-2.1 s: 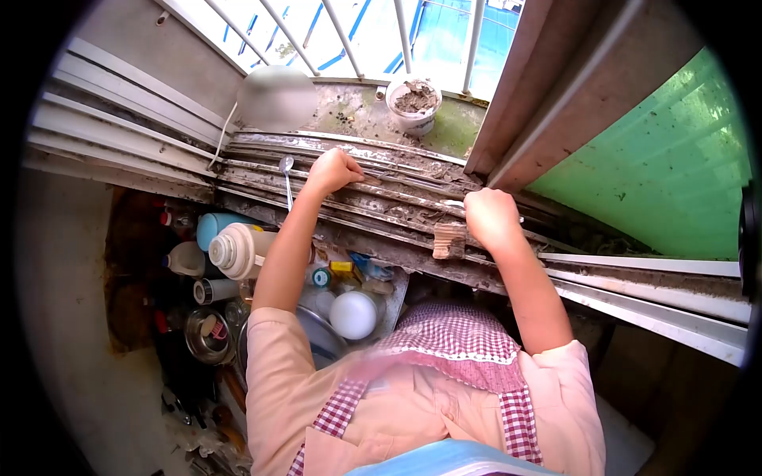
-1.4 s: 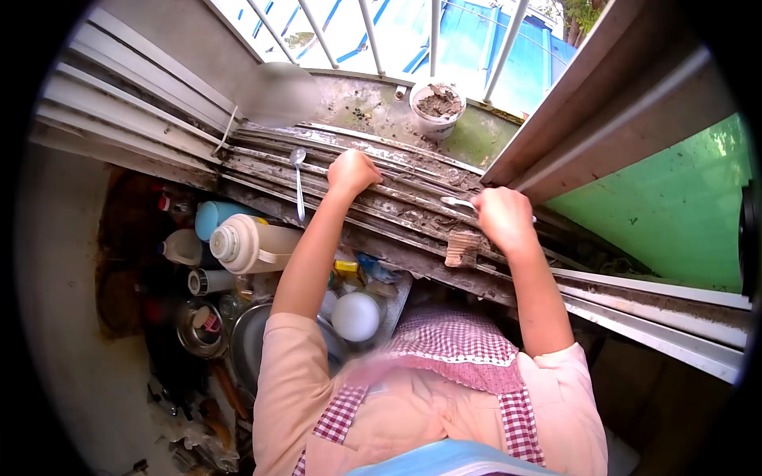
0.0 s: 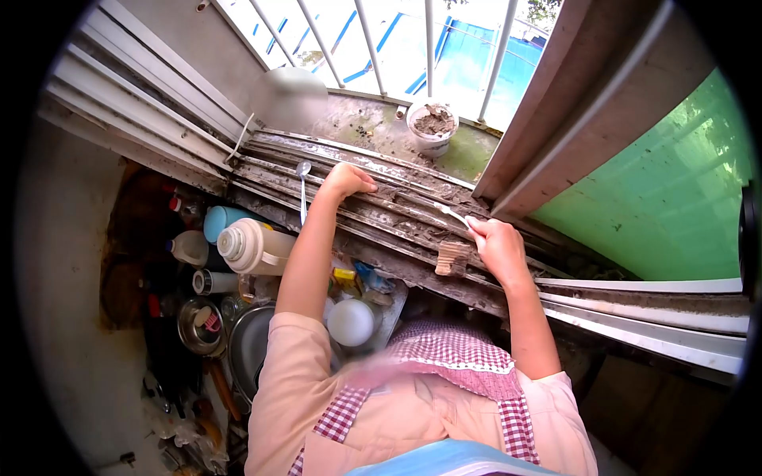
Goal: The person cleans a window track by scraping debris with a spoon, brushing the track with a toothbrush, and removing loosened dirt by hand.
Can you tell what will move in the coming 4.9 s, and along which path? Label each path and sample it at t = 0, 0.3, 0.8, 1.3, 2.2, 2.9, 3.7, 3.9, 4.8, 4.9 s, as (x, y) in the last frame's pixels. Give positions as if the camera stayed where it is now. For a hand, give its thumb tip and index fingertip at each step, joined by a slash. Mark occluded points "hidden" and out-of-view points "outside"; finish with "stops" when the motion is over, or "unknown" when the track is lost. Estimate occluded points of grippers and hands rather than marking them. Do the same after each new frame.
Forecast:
white and purple toothbrush: (464, 221) (479, 232) (492, 250) (495, 263) (473, 255) (454, 251) (440, 244) (442, 244) (494, 270) (494, 271)
small flat cardboard scrap: (379, 190) (381, 146) (422, 118) (376, 214) (395, 222) (402, 222) (402, 214) (403, 214) (420, 115) (427, 113)
left hand: (374, 191)/(371, 184) (380, 147)/(377, 142) (410, 120)/(409, 115) (371, 210)/(368, 205) (390, 217)/(387, 211) (394, 221)/(393, 213) (392, 219)/(393, 212) (392, 220)/(392, 211) (411, 120)/(412, 116) (417, 114)/(422, 112)
right hand: (473, 231)/(468, 220) (489, 244)/(487, 231) (503, 262)/(502, 249) (505, 272)/(504, 268) (486, 259)/(485, 262) (461, 259)/(464, 262) (448, 252)/(450, 256) (451, 250)/(452, 253) (502, 285)/(501, 276) (500, 287)/(500, 277)

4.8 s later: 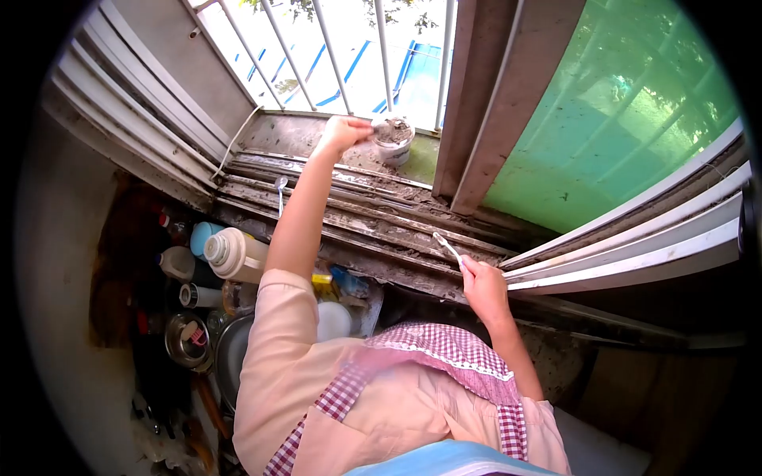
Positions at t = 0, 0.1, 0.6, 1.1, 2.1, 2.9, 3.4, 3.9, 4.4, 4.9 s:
white and purple toothbrush: (455, 253) (455, 255) (435, 229) (434, 220) (415, 197) (464, 268) (479, 306) (502, 365) (517, 424) (487, 420)
white plastic cup: (393, 139) (393, 139) (393, 139) (393, 139) (393, 139) (393, 139) (391, 139) (425, 270) (500, 416) (493, 397)
small flat cardboard scrap: (379, 126) (385, 124) (344, 187) (348, 196) (354, 202) (400, 128) hidden hidden hidden hidden
left hand: (371, 131)/(372, 127) (377, 126)/(381, 124) (334, 182)/(335, 180) (339, 192)/(340, 187) (351, 202)/(350, 197) (390, 139)/(395, 136) (374, 131)/(373, 135) (404, 258)/(418, 251) (511, 401)/(504, 403) (489, 381)/(480, 391)
right hand: (464, 266)/(462, 259) (462, 268)/(462, 260) (446, 242)/(446, 238) (442, 219)/(441, 221) (424, 204)/(423, 205) (473, 282)/(473, 272) (485, 321)/(486, 309) (487, 380)/(499, 366) (501, 432)/(508, 414) (509, 397)/(493, 402)

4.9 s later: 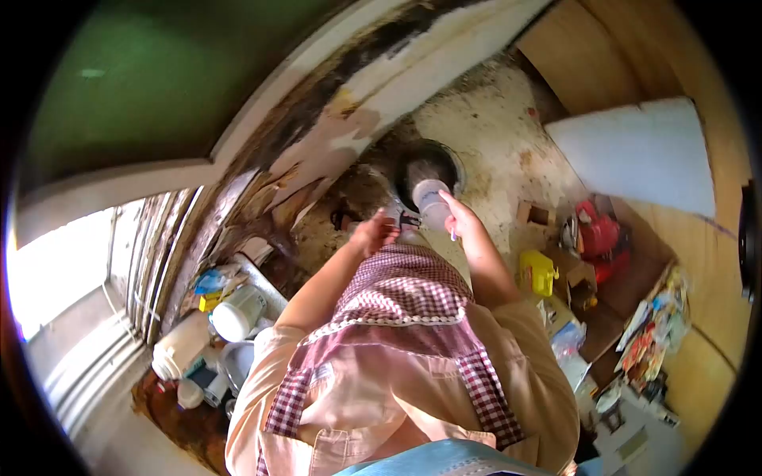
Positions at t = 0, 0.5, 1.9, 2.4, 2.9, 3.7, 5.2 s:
white and purple toothbrush: (452, 228) (468, 230) (223, 244) (167, 269) (123, 297) (128, 324) (129, 277)
metal spoon: (144, 308) (144, 308) (144, 308) (144, 308) (134, 323) (135, 332) (134, 333)
white plastic cup: (432, 202) (446, 197) (110, 202) stops
left hand: (381, 208)/(394, 220) (379, 219)/(391, 225) (109, 213)/(108, 213) (123, 289)/(118, 298) (136, 323)/(138, 326) (136, 333)/(137, 334) (134, 333)/(134, 335)
right hand: (441, 188)/(438, 205) (453, 190)/(450, 201) (231, 250)/(234, 248) (172, 272)/(171, 270) (123, 301)/(124, 301) (129, 321)/(130, 323) (128, 272)/(130, 276)

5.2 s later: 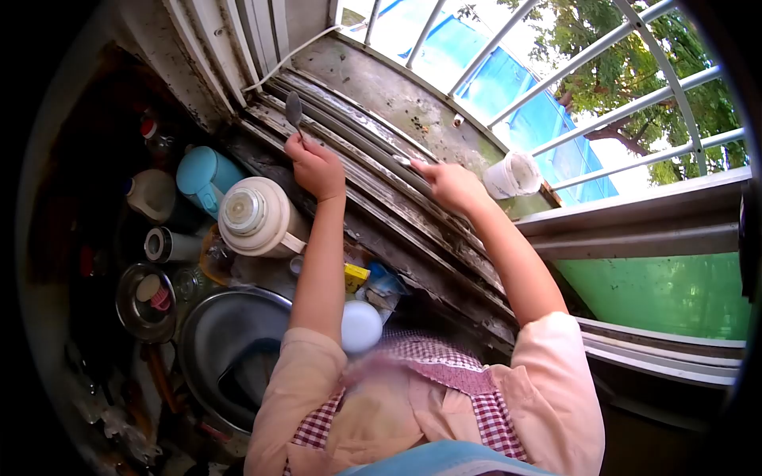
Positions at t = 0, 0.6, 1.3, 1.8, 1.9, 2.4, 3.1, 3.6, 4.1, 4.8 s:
white and purple toothbrush: (419, 168) (415, 133) (331, 78) (296, 77) (301, 80) (372, 124) (330, 86) (368, 115) (417, 144) (421, 154)
right hand: (437, 180)/(415, 163) (431, 145)/(415, 127) (337, 84)/(324, 82) (302, 79)/(293, 78) (305, 89)/(295, 88) (370, 123)/(383, 132) (335, 90)/(330, 91) (371, 120)/(369, 122) (430, 155)/(413, 141) (435, 168)/(418, 151)

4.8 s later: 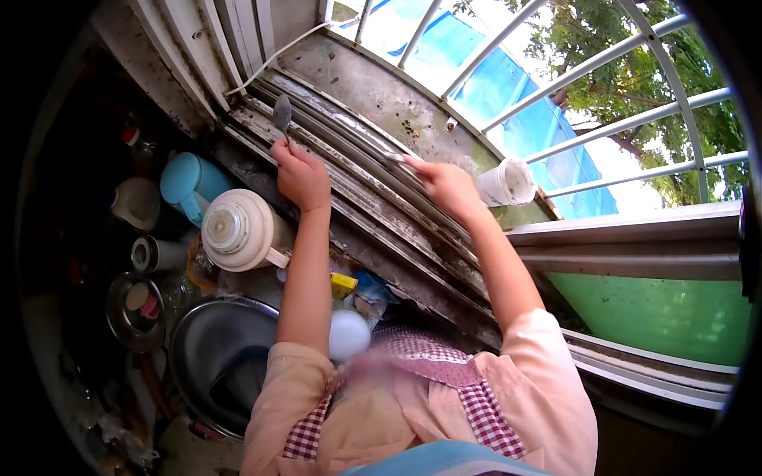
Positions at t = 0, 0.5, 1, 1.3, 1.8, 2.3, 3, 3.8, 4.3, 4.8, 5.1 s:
white and purple toothbrush: (412, 163) (413, 152) (424, 172) (433, 133) (397, 110) (364, 68) (304, 65) (314, 69) (357, 73) (376, 79) (407, 125)
right hand: (426, 178)/(408, 160) (427, 165)/(411, 150) (431, 183)/(417, 169) (444, 149)/(428, 127) (400, 121)/(397, 115) (372, 75)/(363, 68) (316, 69)/(295, 63) (320, 75)/(308, 71) (370, 75)/(349, 75) (384, 91)/(368, 84) (423, 136)/(403, 130)

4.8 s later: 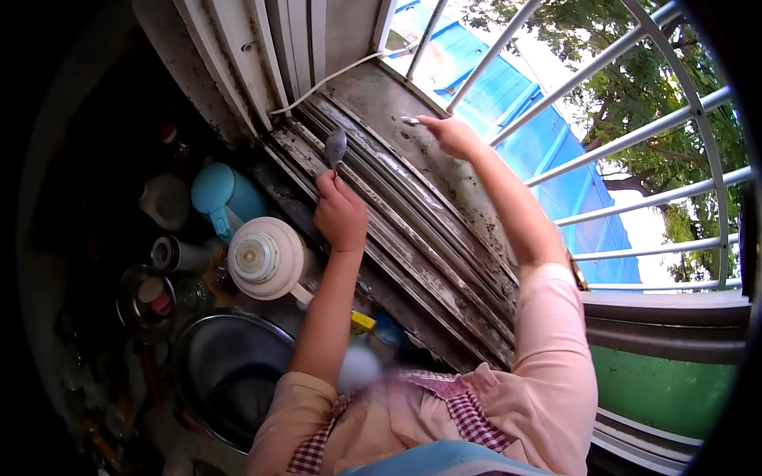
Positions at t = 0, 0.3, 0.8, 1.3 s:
white and purple toothbrush: (424, 123) (449, 176) (468, 181) (505, 249)
right hand: (430, 136)/(415, 126) (463, 190)/(444, 179) (476, 194)/(464, 176) (507, 261)/(508, 249)

